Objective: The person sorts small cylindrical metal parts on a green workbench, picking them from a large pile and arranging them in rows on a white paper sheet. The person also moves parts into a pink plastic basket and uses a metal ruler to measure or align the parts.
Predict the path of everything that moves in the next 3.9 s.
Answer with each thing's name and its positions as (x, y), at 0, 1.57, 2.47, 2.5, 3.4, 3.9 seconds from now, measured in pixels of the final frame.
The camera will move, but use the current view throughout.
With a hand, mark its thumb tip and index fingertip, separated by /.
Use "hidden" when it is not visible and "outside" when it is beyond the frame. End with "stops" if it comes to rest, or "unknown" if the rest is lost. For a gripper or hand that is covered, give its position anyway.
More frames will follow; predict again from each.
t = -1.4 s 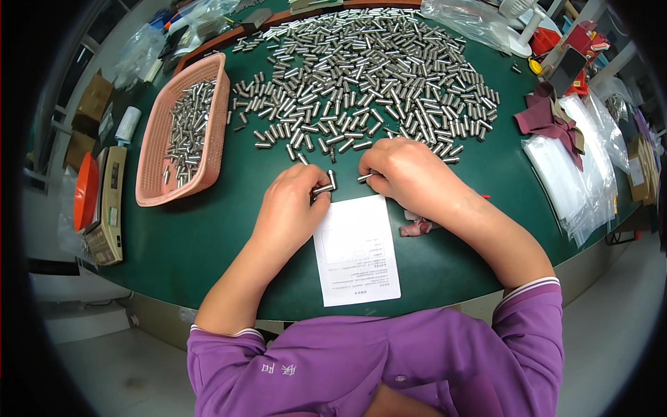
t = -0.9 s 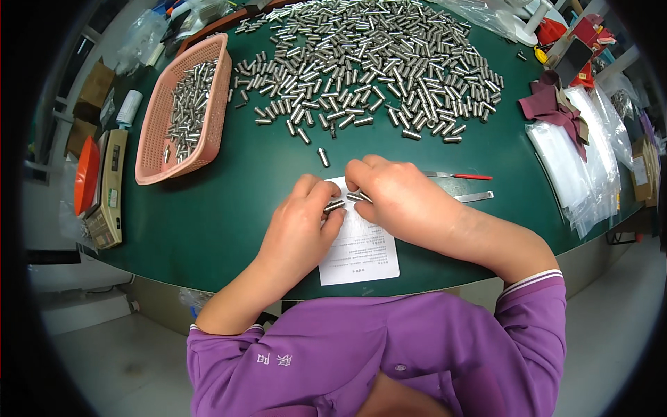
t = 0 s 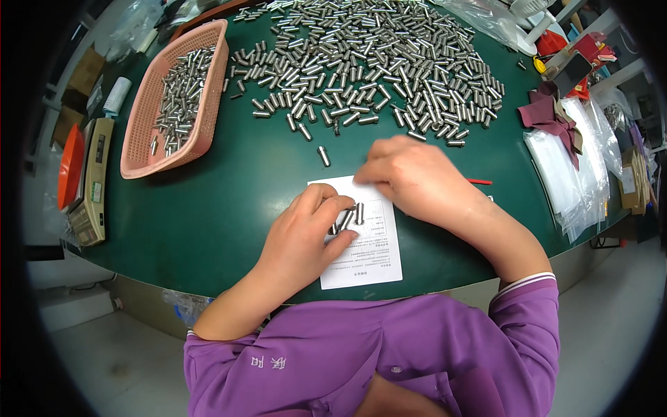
left hand: (347, 236)/(348, 208) (326, 236)/(323, 227) (327, 244)/(338, 209) (324, 242)/(335, 209) (339, 235)/(339, 204) (344, 236)/(347, 207)
right hand: (385, 178)/(370, 171) (372, 230)/(369, 221) (367, 230)/(357, 208) (367, 229)/(357, 208) (375, 227)/(360, 199) (388, 222)/(378, 199)

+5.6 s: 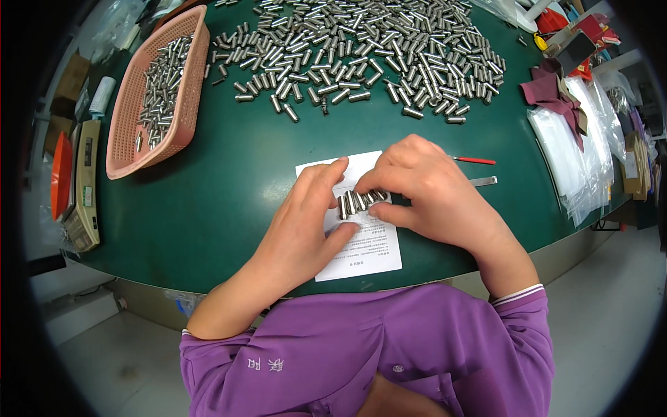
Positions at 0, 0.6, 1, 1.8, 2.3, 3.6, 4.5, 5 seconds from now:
bunch of small steel pins: (361, 201) (360, 198) (354, 202) (346, 204) (360, 196) (351, 201) (359, 199) (359, 199)
left hand: (347, 229)/(346, 159) (347, 229)/(344, 157) (345, 224)/(343, 152) (345, 220)/(345, 153) (342, 225)/(333, 147) (328, 225)/(322, 149) (343, 227)/(331, 145) (344, 220)/(344, 188)
right hand: (382, 208)/(370, 189) (393, 150)/(402, 152) (374, 208)/(371, 202) (361, 207)/(366, 201) (425, 132)/(405, 110) (398, 173)/(372, 161) (398, 171)/(377, 160) (405, 164)/(388, 152)

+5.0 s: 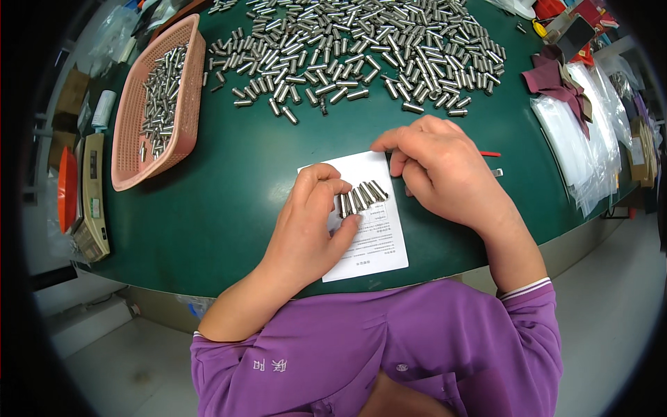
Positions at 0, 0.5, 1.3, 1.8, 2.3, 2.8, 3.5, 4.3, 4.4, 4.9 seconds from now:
flat metal file with red handle: (488, 153) (419, 152) (367, 182) (367, 180) (367, 182) (376, 176) (395, 155) (389, 165) (374, 175) (357, 186)
small steel pin: (343, 205) (345, 199) (343, 198) (337, 199) (337, 199) (337, 195) (333, 192) (330, 191) (335, 196) (339, 199)
left hand: (350, 220)/(347, 188) (342, 216)/(342, 187) (340, 211)/(333, 183) (341, 214)/(331, 186) (342, 213)/(333, 185) (342, 211)/(333, 183) (337, 208)/(328, 180) (333, 211)/(326, 176) (335, 212)/(329, 177) (338, 216)/(332, 180)
right hand: (407, 161)/(390, 149) (439, 153)/(442, 142) (376, 178)/(378, 164) (381, 173)/(385, 155) (375, 177)/(378, 157) (386, 171)/(389, 149) (404, 158)/(407, 137) (394, 163)/(401, 142) (383, 169)/(390, 147) (375, 173)/(381, 150)

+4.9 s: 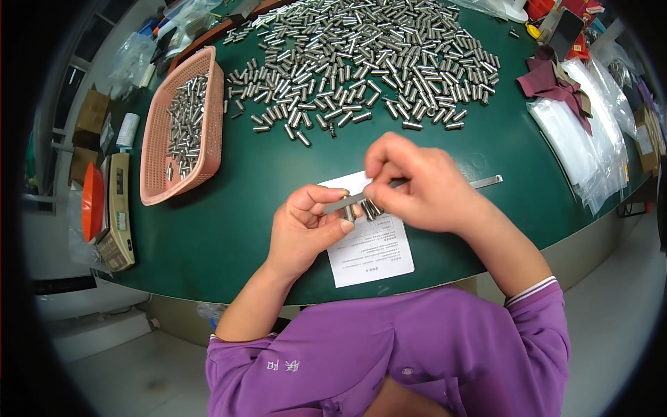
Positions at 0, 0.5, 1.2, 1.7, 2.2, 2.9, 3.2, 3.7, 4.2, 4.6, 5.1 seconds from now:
flat metal file with red handle: (360, 197) (395, 156) (393, 162) (394, 162) (394, 162) (393, 164) (387, 182) (386, 172) (373, 186) (395, 151) (389, 155)
small steel pin: (349, 212) (356, 215) (348, 216) (347, 218) (343, 217) (339, 217) (336, 212) (333, 206) (335, 205) (335, 206) (346, 216)
left hand: (348, 226)/(342, 195) (352, 227)/(350, 203) (340, 235)/(340, 207) (343, 235)/(345, 210) (334, 235)/(339, 210) (333, 234)/(335, 212) (335, 228)/(332, 204) (342, 220)/(327, 197) (343, 219)/(326, 196) (337, 222)/(330, 198) (351, 230)/(350, 205)
right hand: (379, 187)/(383, 167) (409, 155)/(412, 135) (406, 161)/(410, 141) (406, 161)/(410, 141) (407, 161)/(410, 140) (407, 163)/(409, 144) (399, 177)/(398, 159) (396, 170)/(396, 159) (388, 179)/(389, 167) (406, 149)/(411, 136) (403, 152)/(408, 137)

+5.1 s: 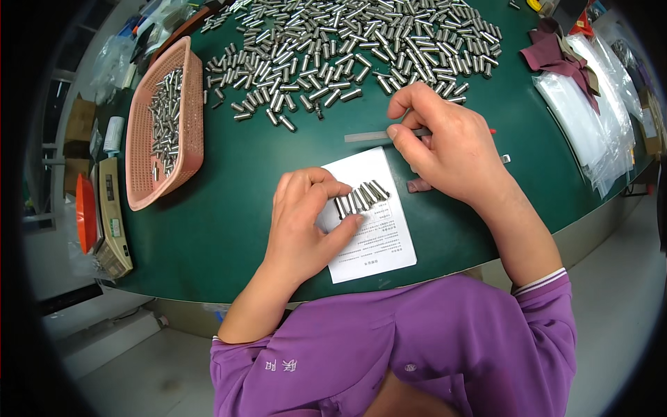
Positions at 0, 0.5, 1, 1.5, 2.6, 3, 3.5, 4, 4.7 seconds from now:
bunch of small steel pins: (364, 197) (363, 199) (359, 199) (354, 201) (354, 200) (354, 200) (353, 201) (345, 203) (350, 198)
left hand: (346, 219)/(342, 192) (338, 221)/(334, 194) (357, 217)/(349, 188) (347, 217)/(345, 191) (362, 210)/(352, 182) (357, 213)/(349, 186) (351, 213)/(347, 185) (348, 213)/(342, 185) (367, 206)/(361, 182)

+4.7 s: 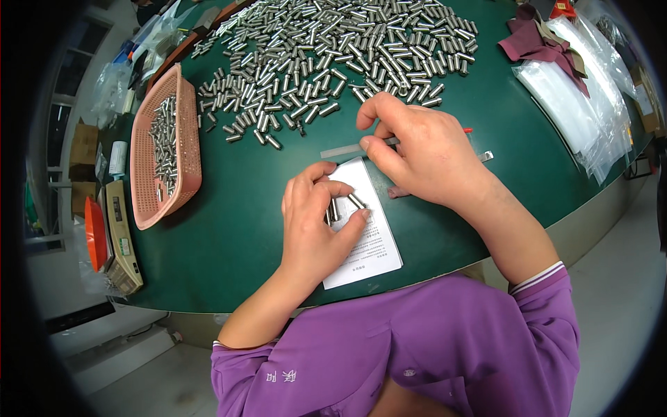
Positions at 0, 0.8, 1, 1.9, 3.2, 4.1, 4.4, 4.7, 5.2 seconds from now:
flat metal file with red handle: (357, 147) (359, 147) (358, 148) (360, 146) (411, 132) stops
left hand: (355, 214)/(346, 192) (345, 219)/(338, 194) (343, 221)/(337, 196) (329, 233)/(321, 185) (317, 232)/(318, 192) (321, 239)/(324, 204) (319, 238)/(316, 203) (323, 240)/(319, 207) (323, 238)/(305, 189)
right hand: (372, 142)/(372, 123) (375, 141)/(373, 124) (373, 142)/(373, 125) (375, 138)/(376, 119) (361, 201)/(344, 191) (369, 200)/(340, 192) (368, 197)/(339, 187) (367, 197)/(338, 185) (366, 192)/(333, 179)

